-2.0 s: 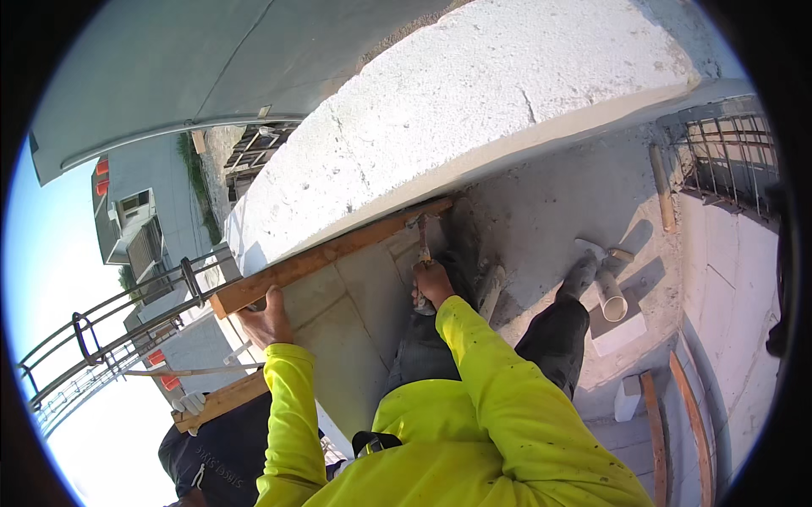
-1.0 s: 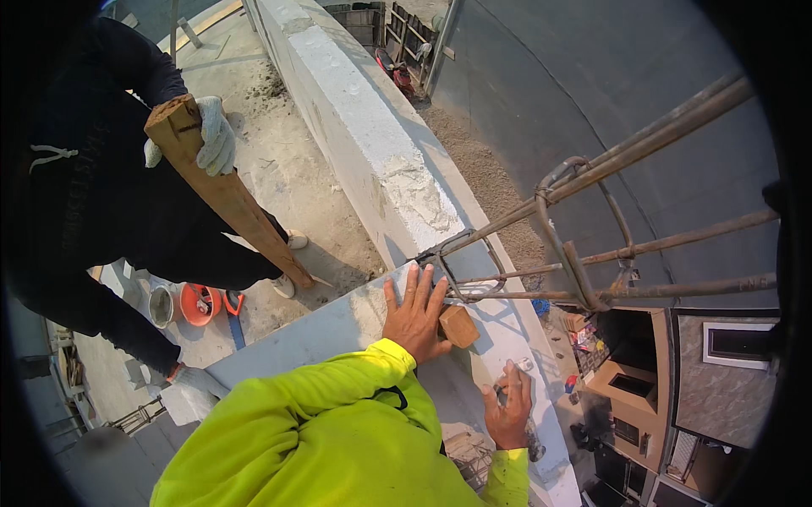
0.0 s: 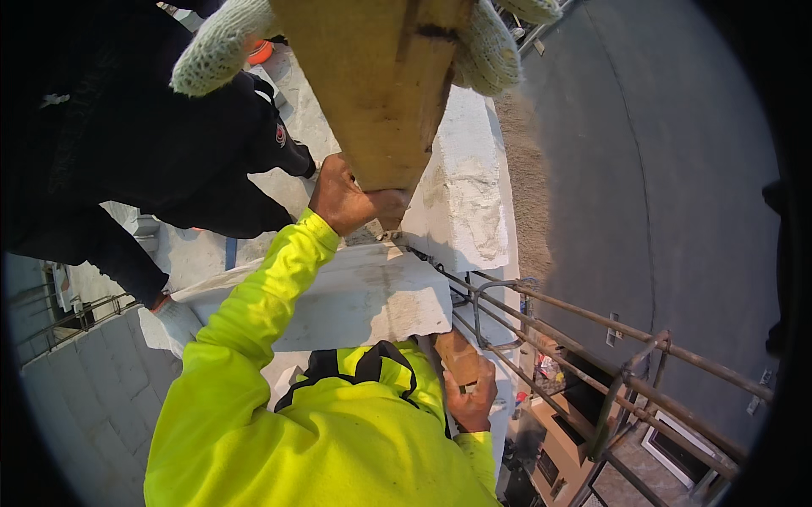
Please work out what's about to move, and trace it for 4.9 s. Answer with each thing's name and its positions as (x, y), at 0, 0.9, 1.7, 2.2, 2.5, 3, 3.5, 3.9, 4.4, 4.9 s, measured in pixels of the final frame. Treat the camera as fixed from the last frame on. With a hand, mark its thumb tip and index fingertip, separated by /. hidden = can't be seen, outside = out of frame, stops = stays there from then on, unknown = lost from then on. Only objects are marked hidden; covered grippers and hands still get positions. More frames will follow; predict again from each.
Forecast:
shorter reddish-brown wooden beam: (457, 356) (456, 351) (433, 356) stops
long yellowish wooden plank: (378, 114) (483, 263) (477, 295) (459, 240) (458, 230) (453, 234) (456, 227) (462, 245) (463, 253) (450, 229)
left hand: (399, 199)/(395, 162) (432, 278)/(457, 230) (418, 307)/(430, 256) (421, 309)/(414, 233) (414, 304)/(405, 227) (406, 317)/(407, 242) (408, 310)/(412, 242) (409, 315)/(411, 243) (414, 320)/(408, 241) (407, 311)/(405, 236)
right hand: (444, 375)/(476, 355) (446, 366)/(477, 348) (433, 372)/(495, 343) (422, 370)/(501, 325) (423, 363)/(498, 314) (422, 364)/(497, 311) (422, 366)/(494, 307) (424, 368)/(497, 307) (426, 362)/(488, 316) (421, 364)/(492, 302)

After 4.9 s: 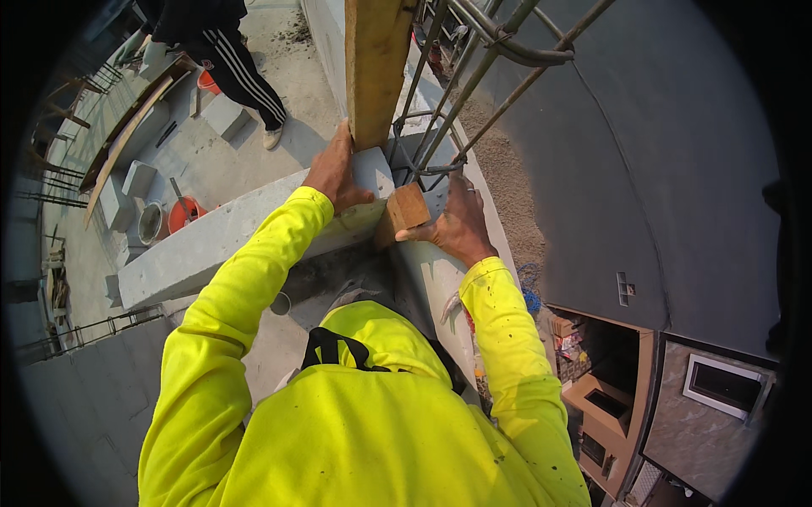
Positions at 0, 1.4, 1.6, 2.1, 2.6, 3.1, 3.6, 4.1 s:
long yellowish wooden plank: (377, 76) (383, 71) (386, 69) (392, 79) (401, 74) (387, 68) stops
left hand: (372, 197)/(353, 120) (368, 187)/(349, 121) (369, 184)/(347, 121) (368, 181)/(345, 123) (368, 179)/(354, 126) (364, 178)/(349, 126) (349, 164)/(349, 124) (343, 161)/(352, 124)
right hand: (396, 243)/(452, 164) (401, 239)/(448, 163) (442, 213)/(469, 165) (419, 87)/(407, 112) (492, 191)/(482, 191) (497, 219)/(491, 203) (462, 256)/(457, 239) (421, 274)/(410, 242)

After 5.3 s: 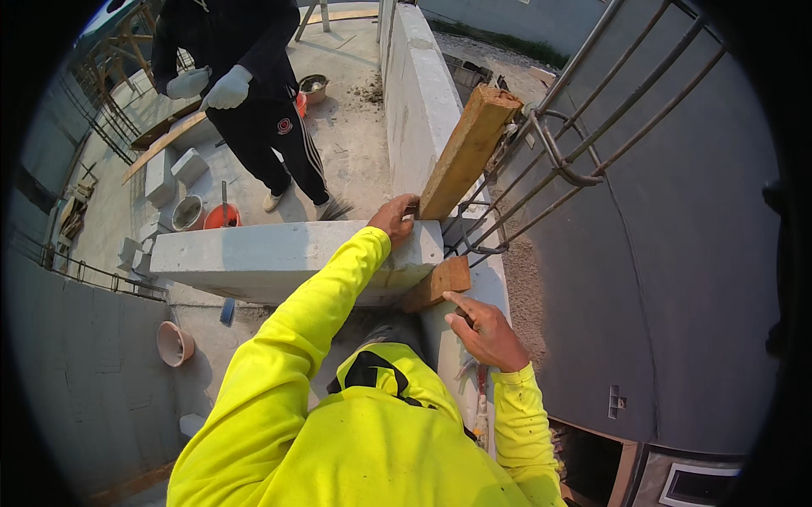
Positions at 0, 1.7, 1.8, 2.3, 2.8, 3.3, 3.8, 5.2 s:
long yellowish wooden plank: (464, 156) (459, 152) (458, 153) (458, 148) (453, 145) (451, 151) (452, 150) (437, 144)
left hand: (403, 224)/(419, 200) (399, 220)/(418, 199) (399, 218)/(418, 200) (399, 219)/(416, 198) (396, 216)/(413, 198) (400, 218)/(407, 192) (407, 222)/(413, 190) (381, 190)/(398, 190)
right hand: (452, 322)/(450, 299) (435, 332)/(439, 292) (437, 335)/(439, 300) (479, 378)/(492, 365) (481, 419)/(497, 399) (447, 355)/(456, 321) (437, 319)/(440, 292) (385, 329)/(384, 315)

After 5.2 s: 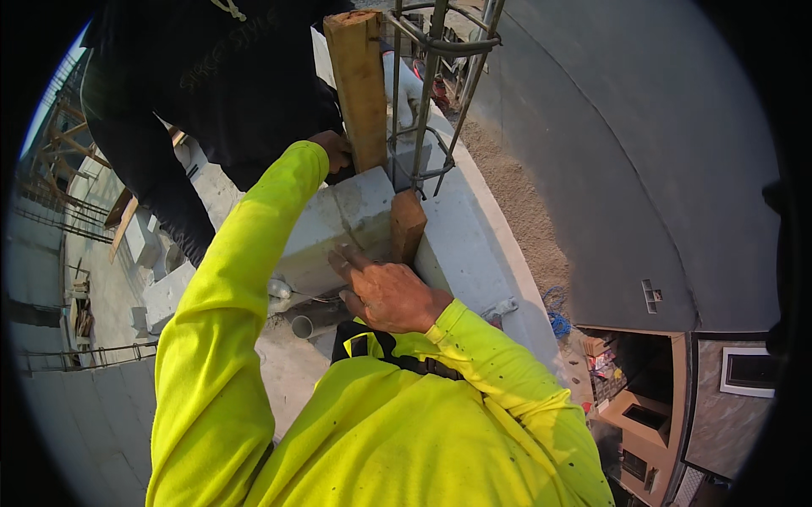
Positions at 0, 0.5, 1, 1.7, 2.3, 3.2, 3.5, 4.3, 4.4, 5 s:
thin metal tie wire: (317, 299) (434, 258) (461, 208) (363, 209) (363, 209) (363, 209) (363, 209) (431, 197) stops
left hand: (322, 161)/(341, 154) (339, 171)/(353, 157) (344, 167)/(357, 160) (342, 174)/(356, 161) (357, 174)/(355, 156) (372, 167)/(353, 143) (368, 169)/(353, 144) (368, 172)/(353, 153) (367, 174)/(354, 154) (366, 184)/(354, 153)
right hand: (357, 292)/(352, 278) (473, 257)/(474, 253) (518, 151)/(521, 150) (490, 119)/(491, 114) (416, 242)/(429, 215) (420, 241)/(439, 214) (439, 233)/(443, 201) (437, 161)/(435, 158) (428, 158)/(429, 157) (429, 166)/(428, 162)

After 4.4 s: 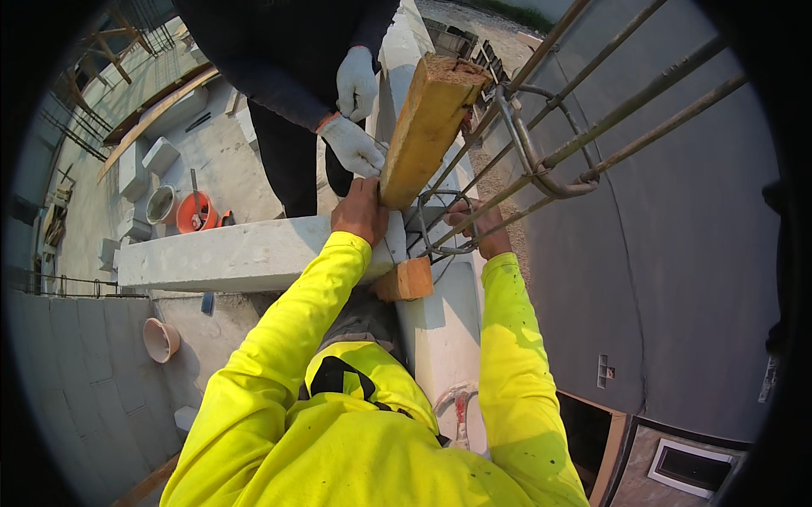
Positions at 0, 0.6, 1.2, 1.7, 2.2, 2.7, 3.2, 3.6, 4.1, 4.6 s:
shorter reddish-brown wooden beam: (406, 280) (406, 280) (406, 280) (406, 280) (406, 280) (406, 280) (406, 280) (406, 280) (391, 285) (387, 288)
long yellowish wooden plank: (428, 133) (427, 134) (429, 132) (428, 133) (427, 135) (425, 136) (415, 154) stops
thin metal tie wire: (444, 269) (443, 268) (443, 267) (442, 271) (387, 239) stops
left hand: (382, 208)/(376, 183) (378, 218)/(376, 182) (378, 220)/(376, 185) (377, 220)/(368, 185) (377, 218)/(371, 198) (375, 215)/(372, 199) (344, 259)/(342, 208) (322, 274)/(322, 216) (327, 273)/(326, 215) (332, 273)/(331, 215)
right hand: (449, 215)/(450, 213) (446, 220)/(446, 214) (448, 219)/(447, 212) (448, 222)/(451, 216) (476, 262)/(478, 247) (418, 301)/(456, 249) (414, 301)/(465, 249) (424, 308)/(472, 263) (408, 298)/(421, 248) (411, 295)/(423, 246)

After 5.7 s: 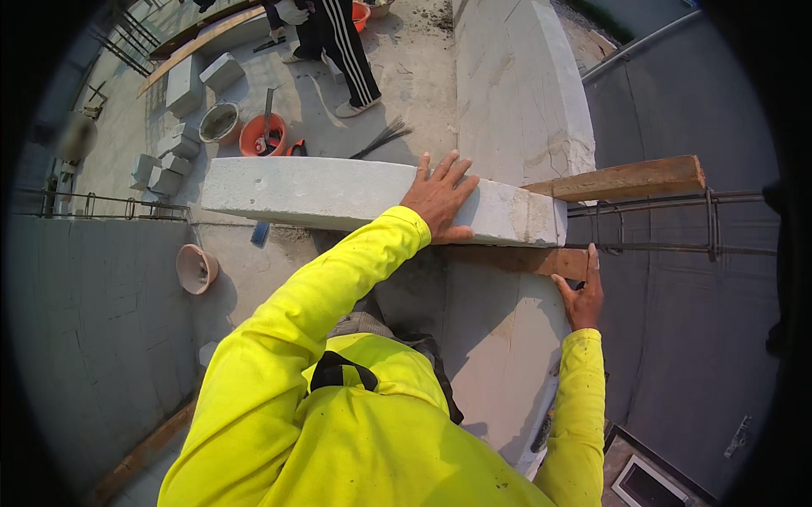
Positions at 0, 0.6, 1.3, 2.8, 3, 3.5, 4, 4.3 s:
claw hammer with red and white handle: (547, 418) (547, 418) (547, 418) (547, 418) (547, 418) (571, 393) (485, 395) (473, 294)
shorter reddish-brown wooden beam: (527, 261) (541, 260) (538, 260) (531, 257) (540, 258) (545, 263) (542, 264) (538, 263)
left hand: (463, 234)/(474, 177) (408, 223)/(439, 167) (414, 226)/(443, 168) (430, 233)/(449, 175) (486, 255)/(514, 208) (557, 267)/(581, 231) (558, 260)/(581, 219) (562, 257)/(580, 216)
right hand: (556, 277)/(592, 244) (547, 273)/(594, 248) (550, 273)/(594, 251) (550, 276)/(595, 259) (547, 277)/(602, 260) (558, 369)/(587, 373) (467, 398)/(460, 398) (462, 289)/(449, 283)

